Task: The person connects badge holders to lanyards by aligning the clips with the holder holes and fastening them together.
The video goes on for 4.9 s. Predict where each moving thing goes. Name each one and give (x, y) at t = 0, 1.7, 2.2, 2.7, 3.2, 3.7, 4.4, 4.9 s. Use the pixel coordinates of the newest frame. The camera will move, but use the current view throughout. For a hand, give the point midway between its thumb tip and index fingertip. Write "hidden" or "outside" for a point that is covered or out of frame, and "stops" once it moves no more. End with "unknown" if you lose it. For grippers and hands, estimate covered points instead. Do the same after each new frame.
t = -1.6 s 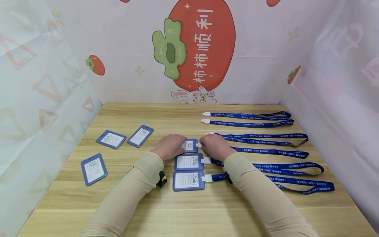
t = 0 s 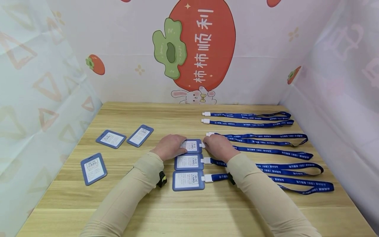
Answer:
blue lanyard with white clip: (258, 139) (258, 139) (258, 139) (258, 139) (258, 139) (255, 139) (251, 138) (249, 138)
right hand: (202, 146) (209, 136) (210, 139) (210, 138) (209, 137) (207, 137) (202, 136) (200, 136)

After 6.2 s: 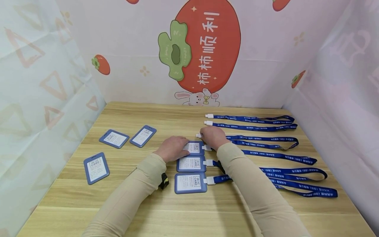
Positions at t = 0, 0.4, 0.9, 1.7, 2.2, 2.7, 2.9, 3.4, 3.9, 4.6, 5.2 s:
blue badge holder: (143, 136) (143, 136) (143, 136) (144, 136) (143, 136) (145, 136) (146, 136) (150, 135) (155, 136) (163, 135) (167, 134)
left hand: (186, 148) (186, 147) (177, 138) (149, 132) (144, 135) (145, 137) (146, 138) (150, 137) (155, 138) (163, 136) (167, 135)

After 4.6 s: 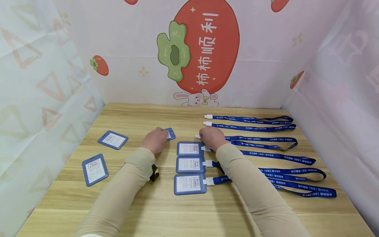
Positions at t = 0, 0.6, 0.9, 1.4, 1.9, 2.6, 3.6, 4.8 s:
blue badge holder: (162, 136) (166, 135) (167, 135) (171, 135) (176, 136) (181, 136) (183, 136) (184, 136)
left hand: (162, 136) (166, 136) (168, 135) (171, 136) (175, 136) (180, 137) (183, 136) (183, 138)

